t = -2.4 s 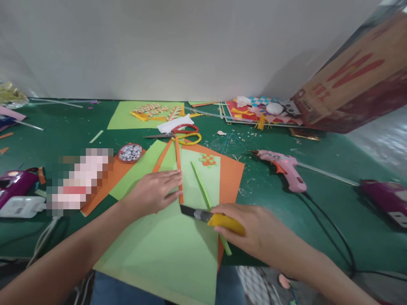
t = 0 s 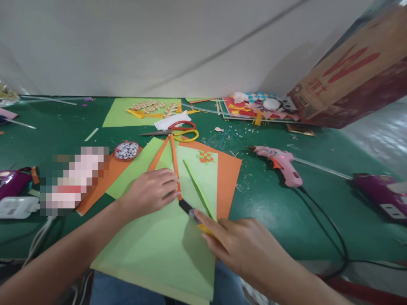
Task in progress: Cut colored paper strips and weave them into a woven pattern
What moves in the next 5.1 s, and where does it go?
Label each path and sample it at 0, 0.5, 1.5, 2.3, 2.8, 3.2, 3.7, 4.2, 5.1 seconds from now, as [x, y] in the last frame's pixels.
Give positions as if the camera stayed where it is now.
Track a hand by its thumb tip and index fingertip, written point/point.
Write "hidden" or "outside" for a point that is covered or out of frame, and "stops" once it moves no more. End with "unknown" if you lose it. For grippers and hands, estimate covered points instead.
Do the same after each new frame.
yellow utility knife: [202, 227] [202, 225] [201, 222] [210, 218] [204, 224] [202, 217] [200, 214] [201, 208] [196, 192]
left hand: [181, 190]/[176, 192] [181, 190]/[176, 192] [177, 197]/[178, 196] [180, 198]/[179, 193] [178, 193]/[180, 192] [179, 198]/[179, 196] stops
right hand: [206, 230]/[194, 213] [206, 228]/[194, 210] [204, 224]/[195, 208] [214, 219]/[202, 205] [208, 227]/[196, 210] [206, 221]/[193, 203] [205, 217]/[194, 200] [203, 211]/[193, 194] [196, 194]/[189, 180]

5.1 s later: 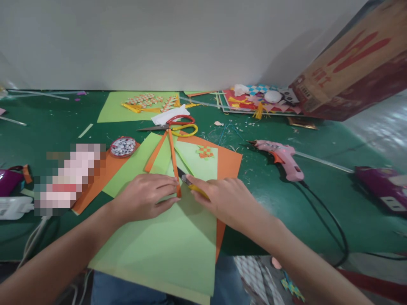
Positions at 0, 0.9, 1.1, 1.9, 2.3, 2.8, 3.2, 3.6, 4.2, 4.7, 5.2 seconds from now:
yellow utility knife: [195, 188] [198, 200] [197, 198] [198, 197] [196, 194] [196, 190] [195, 190] [199, 207] [198, 200] [196, 191] [195, 187]
orange paper strip: [174, 163] [177, 170] [177, 170] [177, 170] [178, 170] [177, 171] [178, 171] [179, 179] stops
left hand: [178, 197]/[178, 192] [175, 172]/[179, 167] [172, 174]/[177, 171] [172, 174]/[178, 170] [172, 174]/[178, 170] [171, 175]/[178, 172] [172, 176]/[178, 175] [186, 189]/[180, 184] [188, 191]/[180, 168] stops
right hand: [195, 191]/[187, 177] [199, 203]/[189, 186] [198, 204]/[190, 186] [200, 199]/[190, 184] [198, 198]/[189, 181] [196, 192]/[188, 177] [197, 194]/[189, 179] [201, 210]/[192, 193] [199, 203]/[190, 185] [197, 194]/[190, 180] [195, 190]/[189, 176]

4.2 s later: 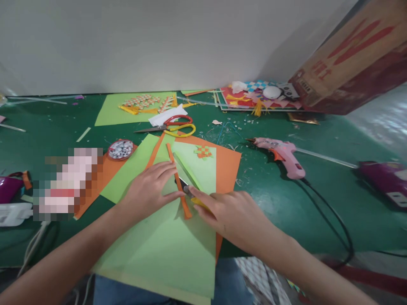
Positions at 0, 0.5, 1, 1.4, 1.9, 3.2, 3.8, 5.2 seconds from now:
yellow utility knife: [196, 202] [194, 193] [193, 189] [193, 192] [194, 207] [191, 183] [192, 192] [193, 180]
orange paper strip: [178, 180] [178, 181] [178, 181] [180, 185] [181, 199] [180, 199] [181, 211] [182, 211]
left hand: [186, 193]/[178, 170] [185, 193]/[178, 170] [185, 194]/[178, 169] [184, 193]/[179, 172] [187, 201]/[177, 171] [181, 197]/[178, 173] [185, 196]/[182, 182] [182, 193]/[182, 172]
right hand: [198, 205]/[188, 187] [195, 196]/[188, 181] [193, 192]/[187, 177] [194, 195]/[188, 179] [197, 211]/[189, 192] [191, 186]/[186, 172] [195, 198]/[188, 180] [193, 183]/[189, 169]

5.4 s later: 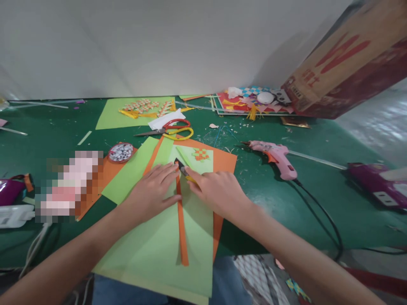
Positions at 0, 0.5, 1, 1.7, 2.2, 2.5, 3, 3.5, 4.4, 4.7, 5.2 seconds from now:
yellow utility knife: [190, 179] [206, 177] [218, 160] [214, 165] [213, 164] [213, 164] [212, 164] [214, 163] [216, 166] [219, 162] [232, 203]
orange paper strip: [181, 212] [180, 206] [179, 208] [179, 208] [178, 211] [171, 214] stops
orange paper strip: hidden hidden [177, 214] [177, 214] [175, 219] [149, 215] [151, 212] stops
green paper strip: [186, 164] [186, 164] [186, 164] [186, 164] [186, 164] [186, 164] [186, 176] [183, 167] [182, 163] [181, 164] [184, 165]
left hand: [181, 194]/[181, 173] [181, 194]/[179, 173] [176, 185]/[176, 173] [168, 185]/[156, 200] [184, 204]/[189, 189] [182, 201]/[183, 189] [189, 191]/[194, 191] [186, 188]/[188, 186] [183, 176]/[185, 175] [185, 184]/[188, 185] [187, 185]/[189, 188]
right hand: [191, 182]/[186, 168] [199, 159]/[192, 159] [207, 136]/[193, 144] [198, 145]/[186, 151] [198, 145]/[187, 150] [198, 145]/[187, 150] [198, 145]/[185, 150] [202, 144]/[190, 147] [202, 147]/[191, 150] [216, 165]/[206, 157] [241, 209]/[219, 201]

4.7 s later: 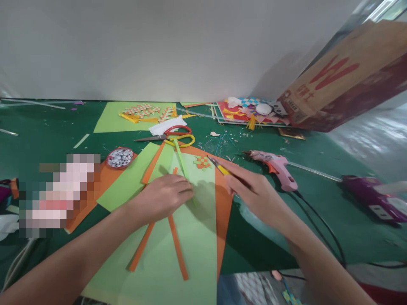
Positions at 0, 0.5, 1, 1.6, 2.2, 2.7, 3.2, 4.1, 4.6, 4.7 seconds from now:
yellow utility knife: [225, 172] [238, 217] [239, 216] [229, 237] [227, 231] [223, 220] [218, 210] [219, 214] [217, 211] [216, 208]
left hand: [189, 194]/[192, 195] [191, 195]/[192, 198] [192, 195]/[193, 198] [195, 198]/[194, 203] [195, 197]/[193, 202] [192, 196]/[193, 202] [191, 196]/[194, 203] [198, 195]/[190, 176] [200, 199]/[192, 178] [200, 199]/[192, 178]
right hand: [223, 176]/[211, 166] [248, 223]/[224, 213] [246, 224]/[222, 212] [242, 241]/[221, 224] [239, 232]/[219, 217] [234, 221]/[216, 210] [227, 212]/[213, 200] [229, 216]/[214, 204] [226, 213]/[213, 201] [225, 210]/[212, 200]

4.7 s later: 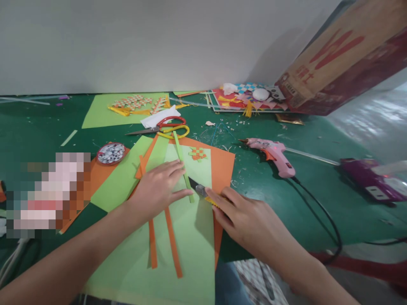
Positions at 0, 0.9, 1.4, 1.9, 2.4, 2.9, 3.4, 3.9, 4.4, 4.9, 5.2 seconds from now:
yellow utility knife: [211, 200] [225, 199] [231, 214] [214, 198] [210, 191] [209, 190] [206, 185] [206, 190] [209, 200] [207, 196] [207, 203]
green paper strip: [183, 166] [183, 167] [184, 166] [184, 167] [184, 167] [184, 167] [183, 166] [184, 168] [187, 181] [186, 178] [186, 177]
left hand: [194, 191]/[185, 171] [196, 205]/[186, 170] [195, 190]/[185, 169] [187, 181]/[185, 171] [186, 181]/[184, 172] [186, 182]/[185, 174] [185, 182]/[185, 174] [192, 190]/[189, 180] [197, 192]/[188, 183] [194, 189]/[186, 171] [181, 175]/[185, 172]
right hand: [220, 202]/[207, 191] [234, 201]/[220, 191] [242, 218]/[221, 209] [222, 200]/[208, 190] [217, 193]/[204, 183] [213, 191]/[202, 181] [209, 186]/[200, 176] [212, 191]/[201, 181] [216, 202]/[204, 191] [214, 199]/[203, 188] [217, 207]/[203, 196]

